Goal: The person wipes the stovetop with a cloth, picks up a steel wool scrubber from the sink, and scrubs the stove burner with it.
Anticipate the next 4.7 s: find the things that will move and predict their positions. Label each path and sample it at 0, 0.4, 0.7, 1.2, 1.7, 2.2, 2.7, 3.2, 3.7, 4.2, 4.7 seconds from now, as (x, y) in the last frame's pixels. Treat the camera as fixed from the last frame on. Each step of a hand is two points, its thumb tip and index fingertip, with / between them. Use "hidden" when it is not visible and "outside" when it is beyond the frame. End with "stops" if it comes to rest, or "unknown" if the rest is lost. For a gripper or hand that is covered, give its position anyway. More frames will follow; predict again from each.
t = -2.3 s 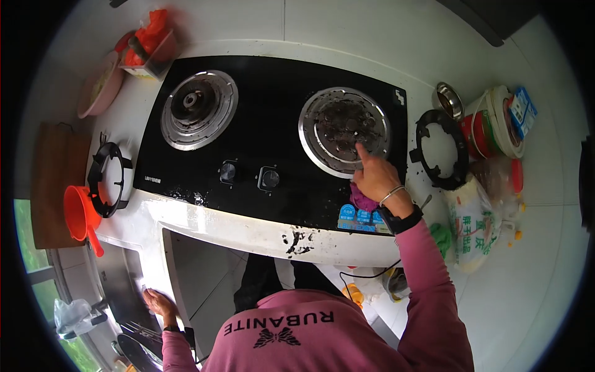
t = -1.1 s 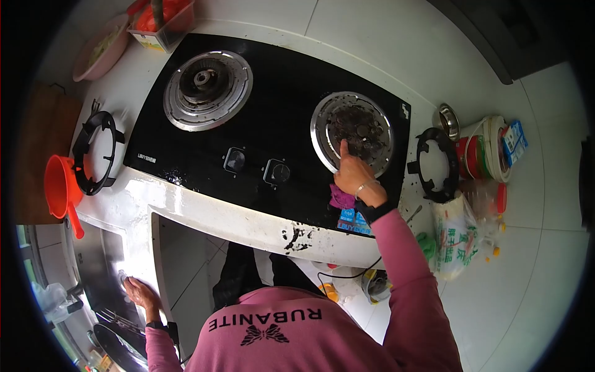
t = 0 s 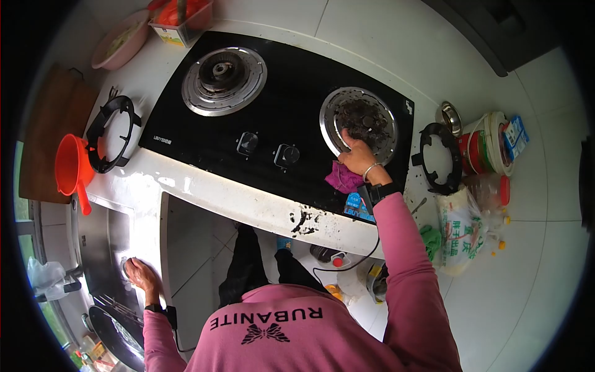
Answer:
purple cloth: (343, 178) (345, 180) (346, 174) (347, 192) (371, 197) (378, 191) (378, 184) (377, 185) (378, 174) (381, 171) (379, 177)
right hand: (340, 153)/(344, 129) (347, 155)/(342, 126) (344, 149)/(342, 120) (348, 170)/(345, 142) (382, 175)/(382, 147) (386, 168)/(378, 143) (388, 165)/(389, 142) (384, 165)/(382, 142) (382, 149)/(374, 124) (379, 150)/(371, 128) (377, 158)/(369, 136)

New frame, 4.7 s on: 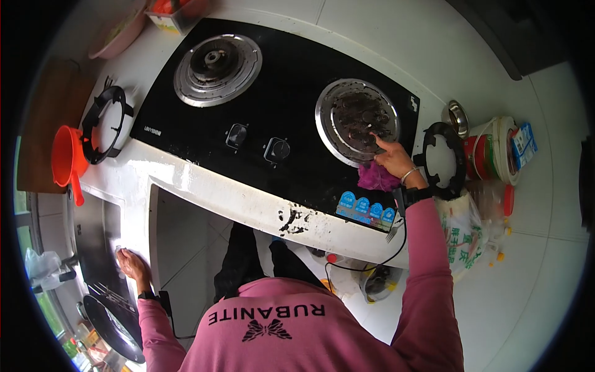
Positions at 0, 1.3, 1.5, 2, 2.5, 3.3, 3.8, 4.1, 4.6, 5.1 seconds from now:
purple cloth: (377, 177) (377, 153) (336, 155) (396, 143) (345, 145) (391, 144) (380, 93) (347, 81) (311, 114) (348, 195)
right hand: (375, 157)/(368, 132) (361, 148)/(378, 144) (319, 162)/(330, 145) (395, 142)/(404, 137) (335, 150)/(341, 147) (389, 145)/(398, 136) (381, 89)/(384, 84) (351, 76)/(348, 71) (316, 123)/(310, 115) (357, 199)/(350, 192)

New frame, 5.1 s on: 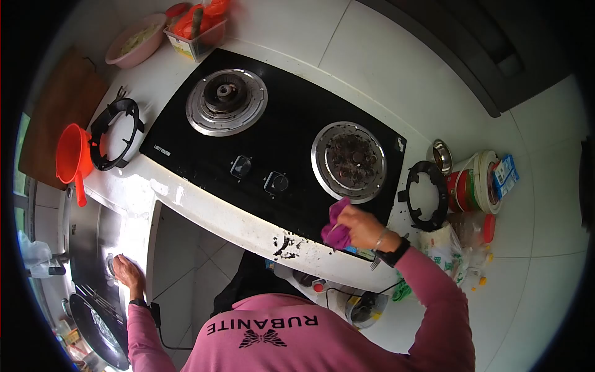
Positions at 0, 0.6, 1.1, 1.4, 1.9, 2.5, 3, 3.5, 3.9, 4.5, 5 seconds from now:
purple cloth: (337, 225) (370, 135) (316, 125) (310, 168) (360, 233) (368, 192) (322, 231) (375, 240) hidden hidden hidden
left hand: (120, 253)/(120, 255) (120, 254)/(119, 255) (120, 253)/(119, 255) (119, 253)/(120, 255) (120, 252)/(119, 253) (121, 250)/(121, 254) (115, 246)/(115, 244) (137, 285)/(137, 288) (118, 282)/(117, 281) (95, 266)/(97, 270) (104, 258)/(105, 260)
right hand: (344, 229)/(339, 223) (367, 123)/(371, 128) (315, 129)/(321, 119) (315, 177)/(315, 165) (367, 232)/(375, 224) (369, 198)/(375, 187) (324, 228)/(325, 215) (375, 243)/(384, 226) (335, 219)/(337, 216) (309, 263)/(312, 251) (263, 252)/(283, 251)

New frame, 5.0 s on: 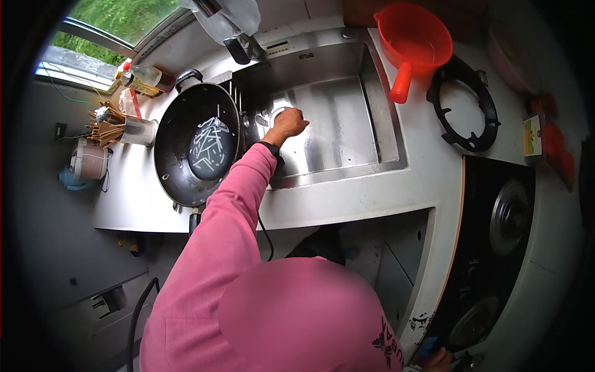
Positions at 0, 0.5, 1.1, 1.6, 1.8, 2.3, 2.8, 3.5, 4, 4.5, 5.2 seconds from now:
black wok: (197, 144) (197, 144) (197, 144) (199, 144) (203, 143) (203, 145) (187, 152) (147, 216) (149, 224) stops
pink scouring pad: hidden hidden hidden hidden hidden hidden hidden (215, 135) (212, 139) (193, 129) (199, 158)
left hand: (305, 121)/(300, 120) (241, 76)/(241, 73) (158, 155)/(147, 145) (191, 213)/(200, 219) (198, 213)/(206, 213) (199, 210)/(202, 215) (190, 224)/(189, 229) (167, 283)/(168, 285) (171, 287)/(171, 288) stops
right hand: (446, 346)/(445, 351) (453, 328)/(455, 328) (448, 274)/(455, 262) (374, 227)/(369, 219) (294, 212)/(296, 203) (237, 136)/(245, 138) (213, 137)/(228, 143) (210, 116)/(208, 113) (218, 131)/(221, 127) (197, 109)/(201, 109) (195, 148)/(207, 139)

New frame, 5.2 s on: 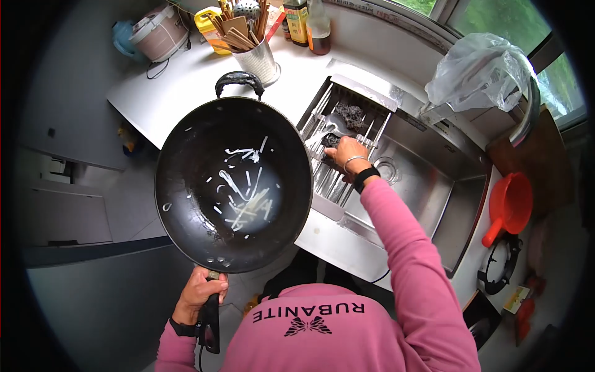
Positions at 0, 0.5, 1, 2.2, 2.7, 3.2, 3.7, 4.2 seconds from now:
black wok: (233, 184) (296, 160) (345, 149) (342, 139) stops
steel wool scrubber: (331, 143) (418, 187) (449, 228) (453, 262) (434, 351) outside outside outside
pink scouring pad: (333, 162) (428, 220) (446, 262) (466, 304) (397, 360) (416, 341) (442, 306) (443, 301)
left hand: (227, 281)/(223, 283) (267, 253)/(258, 258) (311, 221)/(302, 224) (403, 292)/(413, 267) (398, 349)/(403, 341) (419, 324)/(427, 324) (431, 299)/(438, 294) (431, 295)/(438, 289)
right hand: (330, 146)/(343, 145) (424, 187)/(434, 196) (459, 237)/(461, 246) (465, 281)/(466, 273) (424, 368)/(427, 362) outside outside outside

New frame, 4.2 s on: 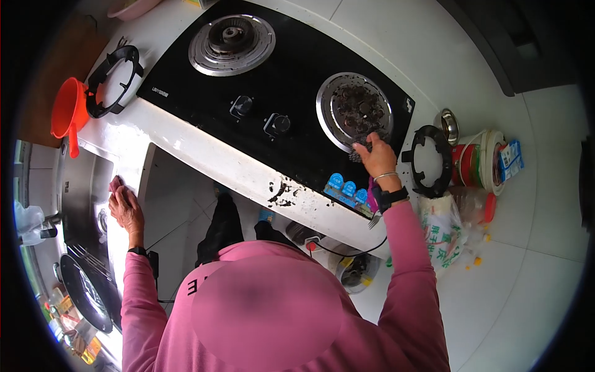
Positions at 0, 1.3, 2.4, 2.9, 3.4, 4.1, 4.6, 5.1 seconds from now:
steel wool scrubber: (363, 149) (365, 142) (357, 149) (337, 119) (334, 110) (345, 72) (341, 72) (351, 69)
right hand: (357, 143)/(370, 138) (365, 138)/(369, 138) (353, 145)/(358, 143) (335, 129)/(330, 117) (333, 120)/(330, 116) (343, 74)/(350, 68) (341, 73)/(346, 66) (349, 72)/(355, 65)

